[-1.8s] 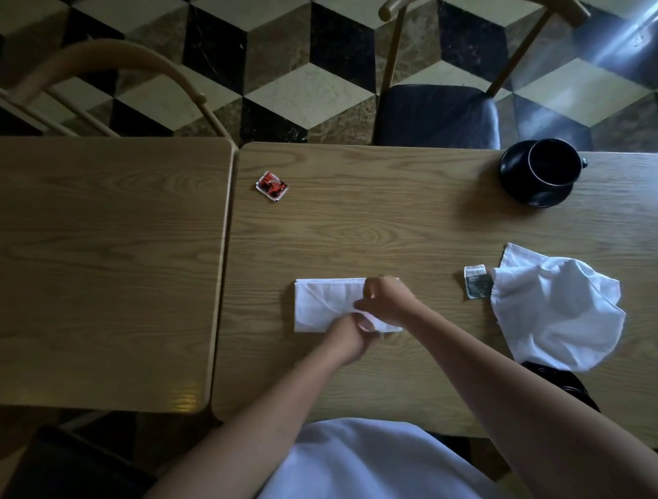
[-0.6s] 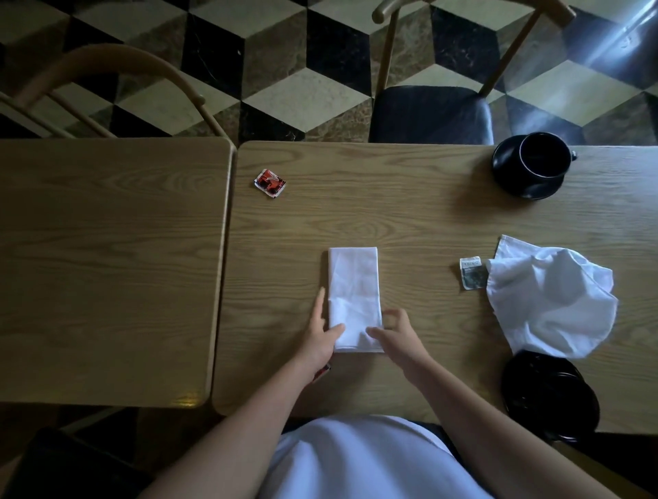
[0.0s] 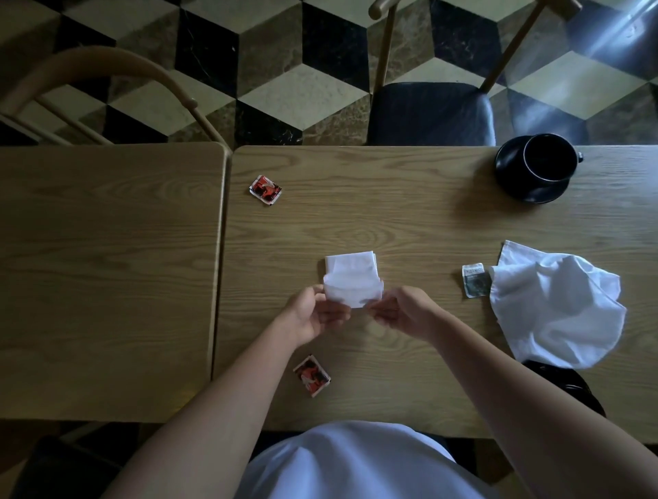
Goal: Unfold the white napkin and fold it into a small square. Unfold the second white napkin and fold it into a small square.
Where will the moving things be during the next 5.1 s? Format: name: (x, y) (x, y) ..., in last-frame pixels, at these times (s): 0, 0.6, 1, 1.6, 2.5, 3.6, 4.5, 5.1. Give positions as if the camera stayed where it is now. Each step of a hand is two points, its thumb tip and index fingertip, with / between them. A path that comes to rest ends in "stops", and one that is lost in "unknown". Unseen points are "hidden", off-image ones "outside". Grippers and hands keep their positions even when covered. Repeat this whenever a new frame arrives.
white cloth napkin: (353, 280) (352, 278) (351, 277) (348, 278) (365, 294) (448, 393) stops
white cloth napkin: (555, 306) (555, 306) (555, 306) (555, 306) (555, 306) (555, 306) (580, 300) (598, 255)
left hand: (326, 294)/(345, 303) (340, 270)/(320, 276) (348, 282)/(344, 272) (331, 295)/(336, 266) (346, 301)/(339, 306) (424, 411)/(419, 413) (617, 317)/(618, 315) outside
right hand: (381, 303)/(367, 305) (364, 268)/(380, 268) (350, 286)/(362, 269) (369, 297)/(358, 269) (385, 309)/(393, 319) (494, 415)/(483, 418) (621, 348)/(558, 343) outside

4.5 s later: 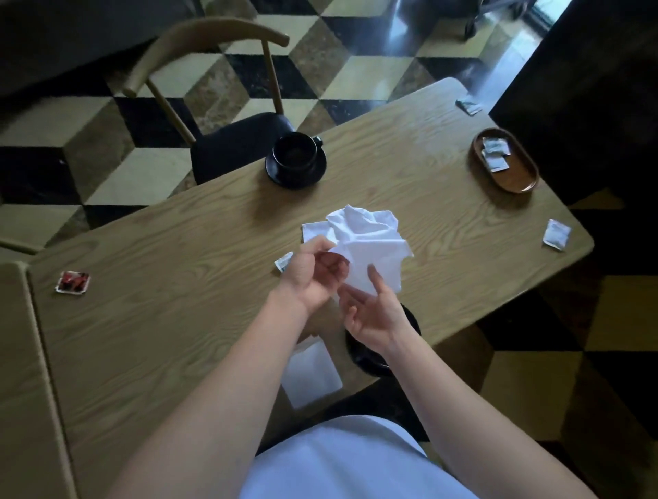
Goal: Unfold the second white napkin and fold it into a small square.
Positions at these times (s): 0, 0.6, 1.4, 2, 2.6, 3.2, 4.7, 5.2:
white cloth napkin: (360, 245) (253, 218) (206, 283) (59, 213) (187, 343) (167, 327) (186, 305) (188, 304)
left hand: (339, 249)/(330, 249) (193, 152)/(206, 172) outside outside (101, 480)/(105, 489) (36, 423)/(29, 419) (55, 293)/(52, 294) (159, 335)/(164, 338)
right hand: (365, 269)/(336, 288) (233, 173)/(200, 160) (102, 237)/(65, 283) (123, 161)/(108, 185) (270, 384)/(272, 382) (245, 316)/(251, 307) (210, 229)/(224, 220) (169, 339)/(171, 339)

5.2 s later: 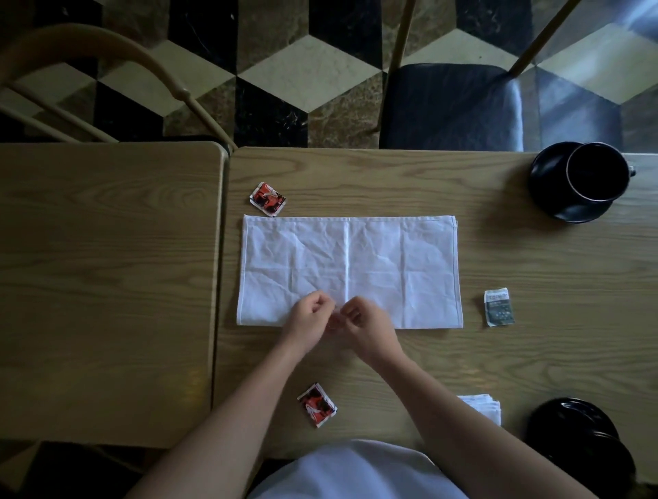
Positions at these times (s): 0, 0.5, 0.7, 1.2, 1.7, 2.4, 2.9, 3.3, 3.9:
white cloth napkin: (350, 272) (348, 272) (348, 273) (351, 272) (346, 267) (361, 299) (363, 342) (363, 299) (365, 260)
left hand: (331, 305)/(335, 312) (247, 300)/(259, 311) (247, 298)/(261, 311) (402, 335)/(408, 340) (390, 264)/(407, 268) (325, 367)/(326, 359) (316, 441)/(302, 382) (313, 332)/(312, 334) (311, 218)/(312, 227)
right hand: (343, 318)/(342, 317) (438, 326)/(435, 325) (436, 323)/(432, 322) (420, 235)/(424, 211) (365, 233)/(364, 222) (406, 362)/(406, 363) (417, 424)/(430, 423) (429, 329)/(422, 319) (413, 212)/(423, 225)

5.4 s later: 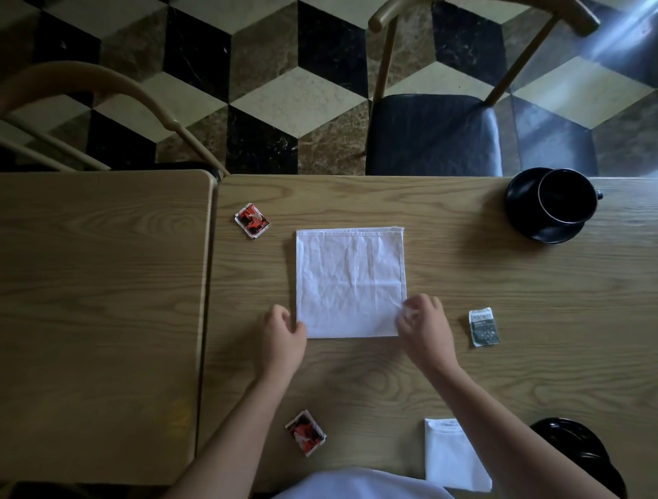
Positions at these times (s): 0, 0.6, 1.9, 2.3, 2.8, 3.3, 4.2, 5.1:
white cloth napkin: (351, 283) (347, 322) (347, 348) (346, 348) (345, 347) (346, 350) (355, 360) (358, 339)
left hand: (298, 323)/(293, 324) (295, 358)/(294, 370) (291, 332)/(289, 329) (339, 378)/(337, 373) (299, 368)/(305, 358) (371, 375)/(378, 377) (341, 395)/(343, 392) (328, 363)/(345, 370)
right hand: (401, 315)/(404, 309) (400, 359)/(399, 373) (394, 323)/(399, 333) (346, 371)/(345, 371) (394, 387)/(377, 378) (366, 337)/(371, 313) (364, 403)/(369, 405) (387, 369)/(369, 366)

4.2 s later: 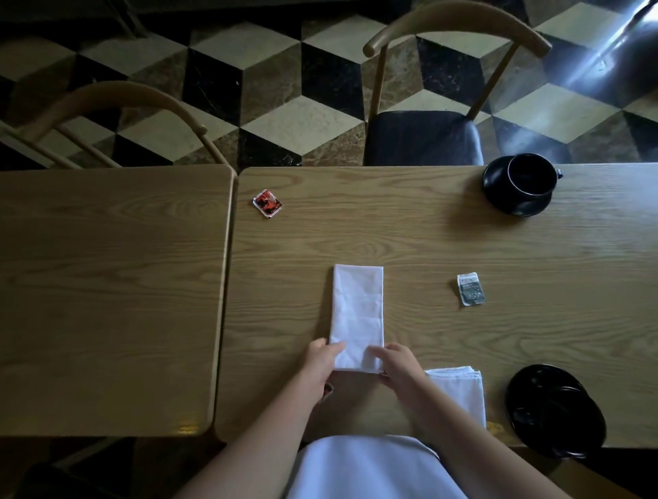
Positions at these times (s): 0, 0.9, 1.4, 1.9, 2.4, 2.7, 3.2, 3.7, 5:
white cloth napkin: (358, 318) (360, 294) (357, 291) (356, 292) (356, 292) (357, 289) (415, 291) (600, 285) (578, 190)
left hand: (346, 348)/(347, 348) (334, 315)/(349, 319) (339, 283)/(337, 306) (355, 303)/(351, 284) (351, 288)/(349, 283) (333, 300)/(329, 298) (398, 299)/(398, 284) (578, 298)/(600, 253) (578, 210)/(575, 211)
right hand: (366, 353)/(372, 355) (386, 319)/(370, 318) (371, 287)/(386, 302) (362, 311)/(362, 282) (366, 309)/(360, 275) (371, 297)/(390, 299) (421, 309)/(424, 308) (634, 288)/(609, 282) (605, 180)/(600, 180)

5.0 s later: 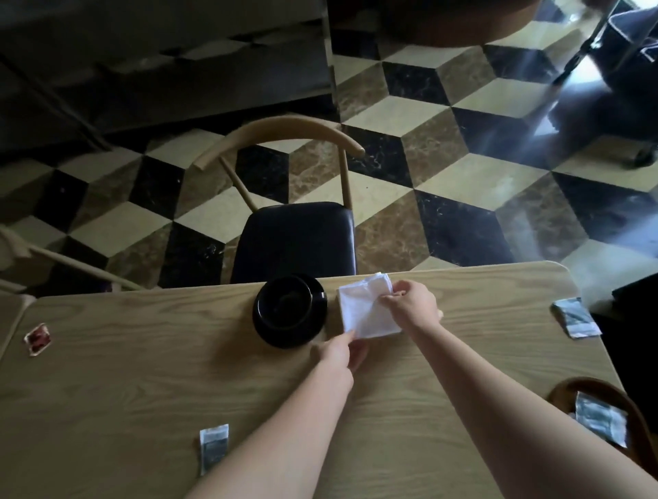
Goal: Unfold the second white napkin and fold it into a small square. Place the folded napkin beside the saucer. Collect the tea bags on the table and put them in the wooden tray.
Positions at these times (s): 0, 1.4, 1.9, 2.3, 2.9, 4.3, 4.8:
white cloth napkin: (369, 307) (384, 298) stops
red tea bag packet: hidden outside outside (8, 495) (6, 449) outside outside
red tea bag packet: (38, 339) (38, 339) (38, 339) (38, 339) (29, 350) outside outside
green and white tea bag packet: (214, 448) (214, 448) (214, 448) (214, 448) hidden (214, 446) (187, 483)
left hand: (359, 336)/(358, 335) outside outside outside outside outside outside
right hand: (385, 298)/(387, 296) outside outside outside (28, 345)/(43, 352) (198, 458)/(222, 448) outside

